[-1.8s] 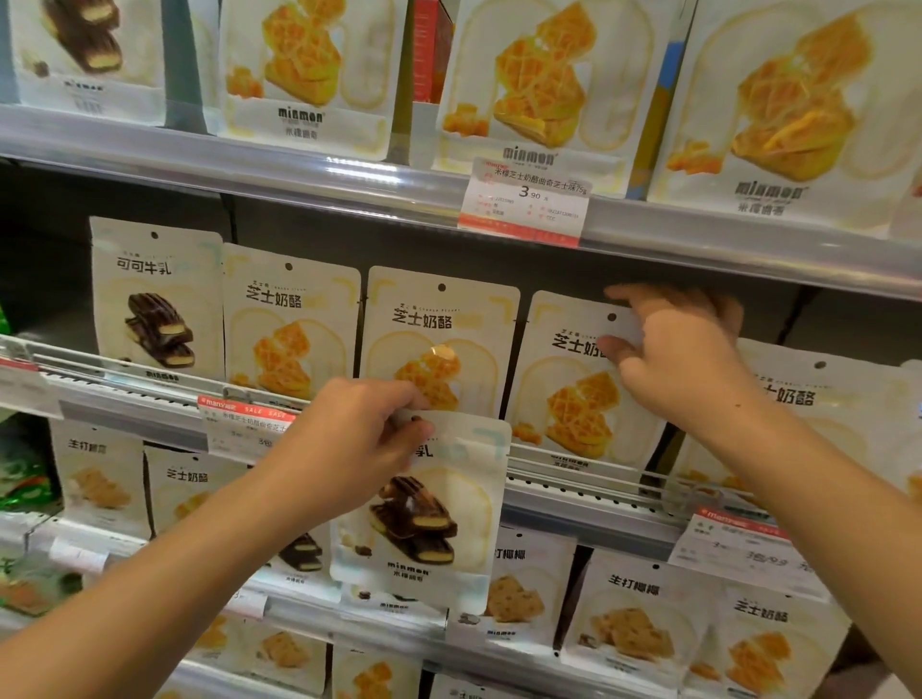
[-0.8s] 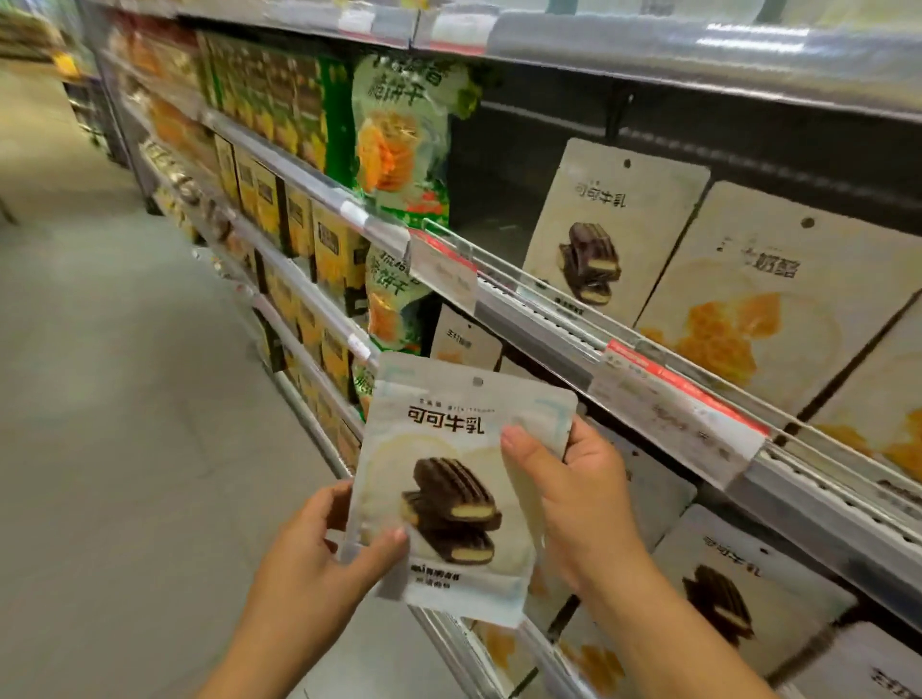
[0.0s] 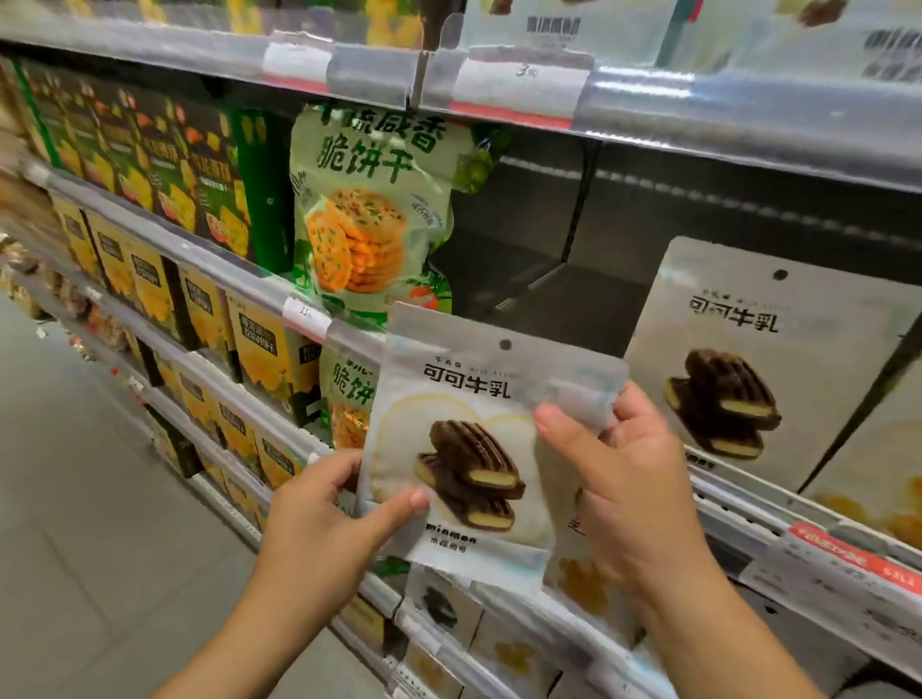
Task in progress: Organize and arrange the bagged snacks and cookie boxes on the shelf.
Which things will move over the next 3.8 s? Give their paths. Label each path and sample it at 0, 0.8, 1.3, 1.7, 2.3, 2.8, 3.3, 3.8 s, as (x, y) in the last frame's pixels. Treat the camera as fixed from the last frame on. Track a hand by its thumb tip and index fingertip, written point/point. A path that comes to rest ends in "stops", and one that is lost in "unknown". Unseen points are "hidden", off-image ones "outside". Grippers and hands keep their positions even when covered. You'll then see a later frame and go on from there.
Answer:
white cocoa milk snack pouch: (483, 450) (532, 282) (545, 312) (540, 305) (551, 295) stops
white coconut cracker pouch: (583, 576) (583, 576) (583, 576) (583, 576) (583, 576) (463, 482) (417, 508) outside
left hand: (425, 499)/(410, 473) (484, 301)/(473, 280) (490, 329)/(477, 267) (479, 321)/(473, 259) (443, 480)/(440, 468) (451, 460)/(456, 430) (419, 470)/(420, 471) (551, 639)/(563, 620)
right hand: (542, 419)/(551, 375) (562, 286)/(581, 242) (539, 341)/(601, 302) (542, 352)/(588, 303) (558, 420)/(542, 378) (566, 439)/(547, 382) (475, 573)/(512, 525) outside

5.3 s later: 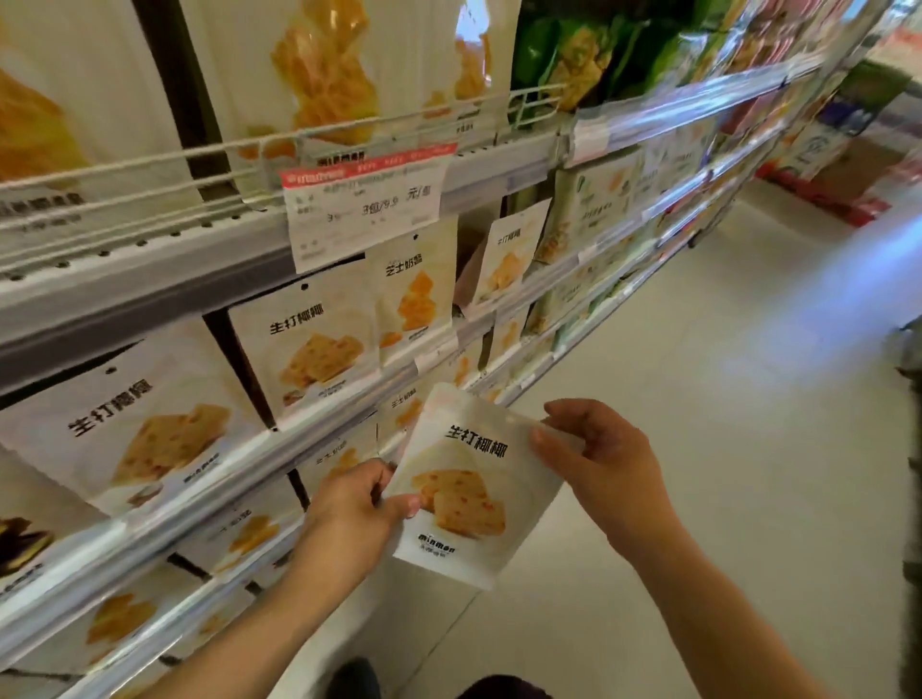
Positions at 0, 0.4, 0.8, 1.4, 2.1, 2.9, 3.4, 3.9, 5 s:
white coconut cracker pouch: (468, 487) (528, 350) (585, 295) (575, 318) (463, 291) (447, 294) (438, 296) stops
white cheese snack pouch: (413, 293) (413, 293) (427, 289) (470, 358) (459, 499) (490, 450) (505, 450) (477, 557) hidden
left hand: (417, 496)/(391, 510) (459, 343)/(463, 358) (422, 256)/(391, 243) (443, 328)/(450, 336) (421, 495)/(433, 490) (461, 456)/(469, 448) (469, 459)/(473, 454) (423, 576)/(433, 565) unknown
right hand: (531, 433)/(543, 411) (541, 334)/(535, 339) (565, 279)/(562, 280) (554, 286)/(558, 289) (460, 238)/(471, 250) unknown

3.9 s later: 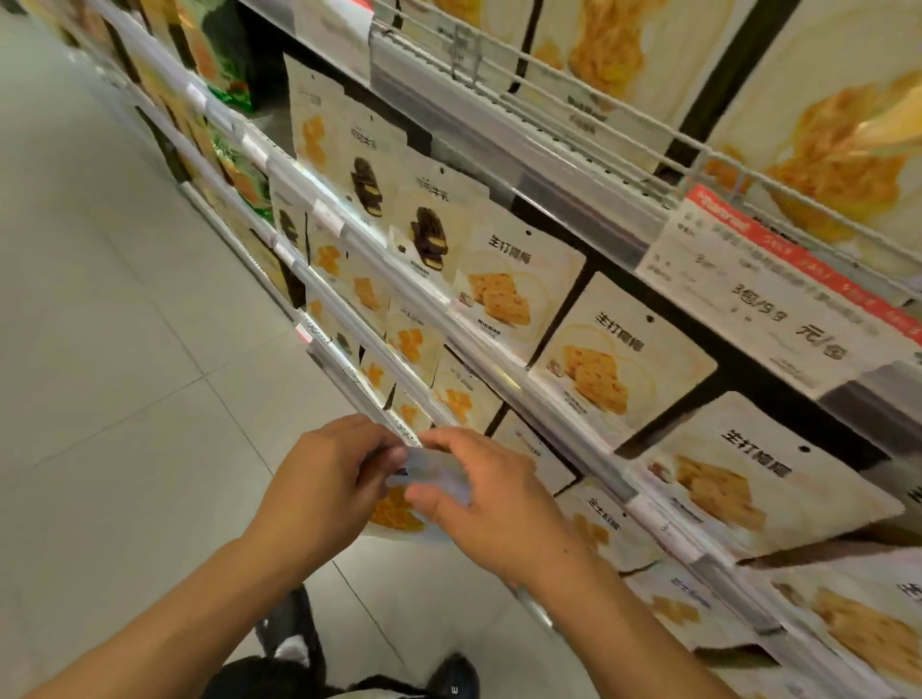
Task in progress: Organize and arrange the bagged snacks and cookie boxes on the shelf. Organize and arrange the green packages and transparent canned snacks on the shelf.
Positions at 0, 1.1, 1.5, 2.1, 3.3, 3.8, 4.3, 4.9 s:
white cheese snack pouch: (408, 497) (156, 141) (185, 40) (243, 61) (203, 59) hidden hidden hidden
left hand: (399, 455)/(407, 463) (171, 197)/(154, 192) (207, 95)/(198, 88) (261, 113)/(246, 104) (241, 200)/(227, 202) (227, 370)/(210, 375) outside unknown
right hand: (409, 482)/(414, 436) (211, 147)/(194, 137) (228, 45)/(232, 50) (297, 102)/(283, 97) (146, 280)/(147, 267) outside outside unknown

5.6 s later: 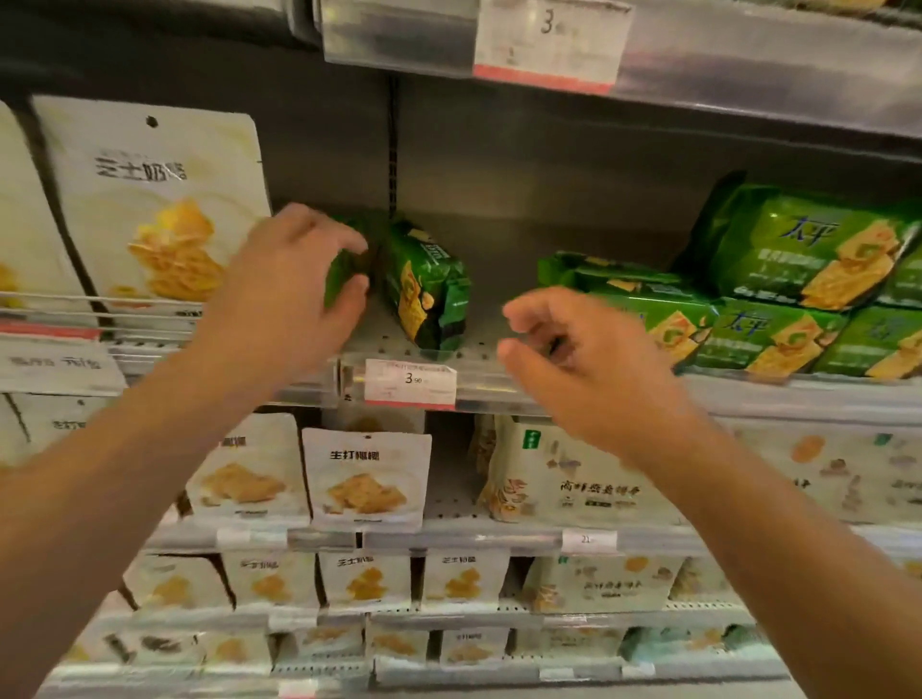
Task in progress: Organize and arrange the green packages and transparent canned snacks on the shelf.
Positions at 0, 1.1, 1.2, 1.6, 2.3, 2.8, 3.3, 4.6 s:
green cracker pack: (346, 271) (440, 260) (443, 258) (464, 252) stops
green cracker pack: (426, 288) (475, 316) (474, 315) (475, 313) (475, 297) stops
left hand: (364, 279)/(359, 239) (383, 270)/(434, 247) (393, 268)/(444, 246) (463, 307)/(463, 251) (518, 226)/(511, 171) (479, 40)/outside outside outside
right hand: (498, 339)/(494, 311) (513, 318)/(492, 276) (519, 321)/(497, 264) (519, 316)/(495, 259) (547, 273)/(520, 197) outside outside outside

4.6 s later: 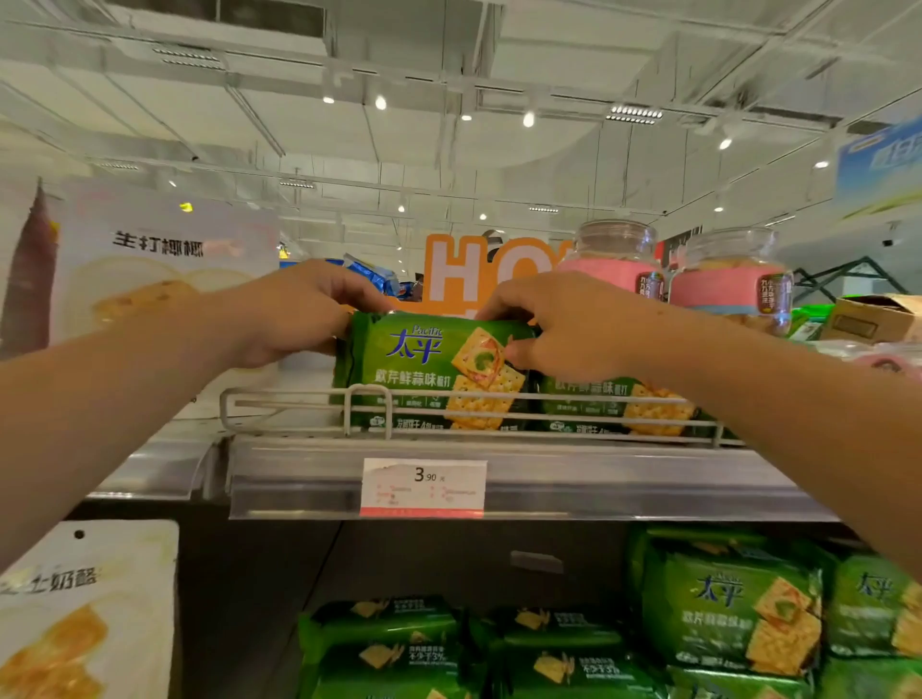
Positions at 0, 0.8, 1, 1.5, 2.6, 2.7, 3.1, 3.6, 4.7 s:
clear snack jar with pink label: (612, 267) (612, 267) (612, 267) (612, 267) (624, 278) (628, 271) outside outside outside
clear snack jar with pink label: (732, 281) (732, 281) (732, 281) (732, 281) (724, 285) (732, 279) outside outside outside
left hand: (361, 338)/(398, 329) (491, 362)/(486, 325) (487, 360)/(485, 320) (541, 337)/(532, 281) (694, 276)/(663, 229) (694, 266)/(670, 212) outside outside outside
right hand: (497, 350)/(470, 322) (595, 346)/(551, 319) (610, 335)/(566, 322) (627, 329)/(606, 317) (699, 245)/(715, 232) (716, 230)/(729, 223) outside outside outside

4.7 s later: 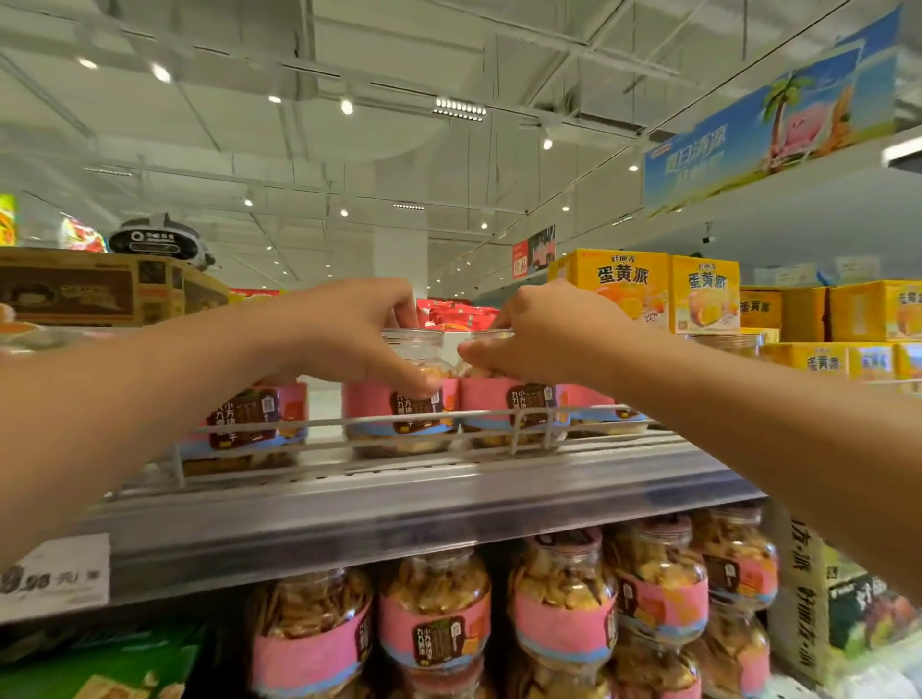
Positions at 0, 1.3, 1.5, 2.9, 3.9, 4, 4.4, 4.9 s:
clear snack jar with pink label: hidden (34, 403) (42, 399) (62, 396) (403, 270) (401, 271) (402, 271) (423, 275)
clear snack jar with pink label: (242, 418) (242, 418) (241, 404) (250, 398) (514, 274) stops
left hand: (441, 391)/(416, 338) (18, 441)/(116, 341) (8, 420)/(123, 335) (87, 352)/(145, 317) (433, 221)/(432, 223) (429, 223)/(425, 218) (426, 224)/(427, 220) (491, 253)/(497, 222)
right hand: (457, 335)/(508, 351) (151, 333)/(199, 319) (163, 341)/(212, 339) (189, 339)/(222, 336) (482, 227)/(490, 241) (480, 228)/(483, 238) (477, 227)/(480, 235) (556, 250)/(556, 228)

